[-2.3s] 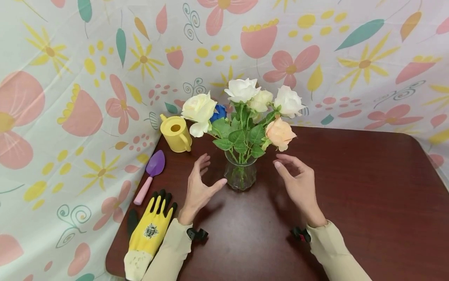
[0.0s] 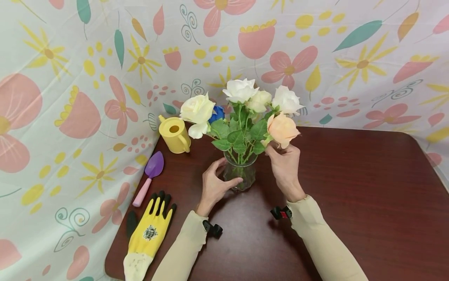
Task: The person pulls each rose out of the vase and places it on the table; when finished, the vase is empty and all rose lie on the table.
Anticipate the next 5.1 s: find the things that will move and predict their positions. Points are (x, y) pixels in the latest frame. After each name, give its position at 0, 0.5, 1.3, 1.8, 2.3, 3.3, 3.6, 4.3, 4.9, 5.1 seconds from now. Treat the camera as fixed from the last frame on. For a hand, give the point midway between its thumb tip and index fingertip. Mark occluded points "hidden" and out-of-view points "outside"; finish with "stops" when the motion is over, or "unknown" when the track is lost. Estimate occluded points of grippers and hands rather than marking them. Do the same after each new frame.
peach rose: (282, 131) (293, 123) (345, 103) (396, 93) (418, 98) (399, 127) (394, 132) (377, 145) (371, 149) (369, 149)
right hand: (272, 143) (279, 135) (315, 113) (351, 101) (372, 112) (383, 142) (384, 147) (377, 160) (373, 164) (372, 165)

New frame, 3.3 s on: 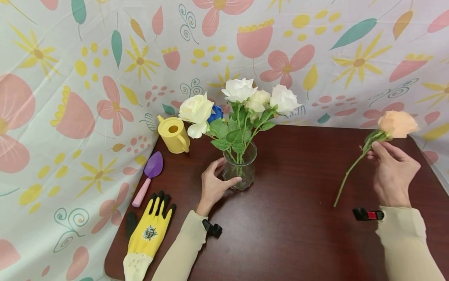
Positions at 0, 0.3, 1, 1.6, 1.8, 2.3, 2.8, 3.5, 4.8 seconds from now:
peach rose: (396, 126) (391, 131) (374, 143) (368, 147) (367, 148) (364, 149) (361, 149) (356, 149) (356, 149)
right hand: (381, 140) (382, 146) (375, 158) (370, 162) (370, 163) (367, 164) (366, 164) (366, 160) (296, 144)

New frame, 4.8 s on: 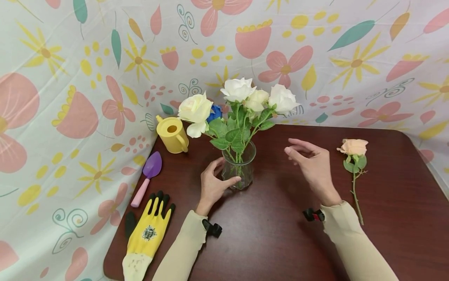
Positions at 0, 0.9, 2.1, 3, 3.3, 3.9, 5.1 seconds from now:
white rose: (282, 99) (282, 99) (288, 98) (289, 98) (287, 97) (290, 94) (324, 80)
right hand: (294, 143) (262, 133) (259, 133) (259, 133) (258, 131) (261, 128) (279, 114)

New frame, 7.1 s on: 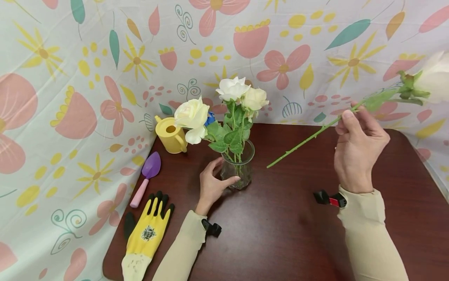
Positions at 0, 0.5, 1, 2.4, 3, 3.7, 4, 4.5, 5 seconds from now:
white rose: (434, 80) (419, 93) (378, 109) (336, 135) (330, 138) stops
right hand: (354, 108) (357, 126) (350, 142) (339, 167) (340, 168) (341, 166) (337, 159) (313, 146) (277, 139)

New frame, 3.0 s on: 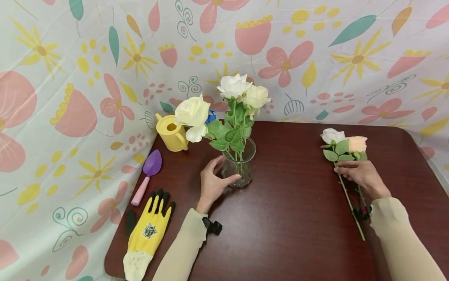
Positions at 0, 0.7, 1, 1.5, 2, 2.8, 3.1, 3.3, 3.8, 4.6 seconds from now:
right hand: (343, 167) (343, 165) (340, 158) (315, 145) (279, 138) (252, 124) (250, 123) (249, 124) (249, 125) (251, 122)

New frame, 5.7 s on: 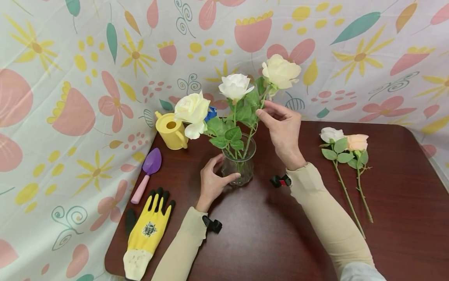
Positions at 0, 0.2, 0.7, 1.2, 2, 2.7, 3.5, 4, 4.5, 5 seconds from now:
pale cream rose: (281, 73) (288, 69) (309, 63) (335, 60) (377, 58) (389, 71) (351, 103) (331, 116) (320, 125) (317, 133)
right hand: (267, 106) (271, 103) (285, 95) (303, 90) (337, 84) (352, 94) (336, 125) (329, 137) (323, 146) (321, 152)

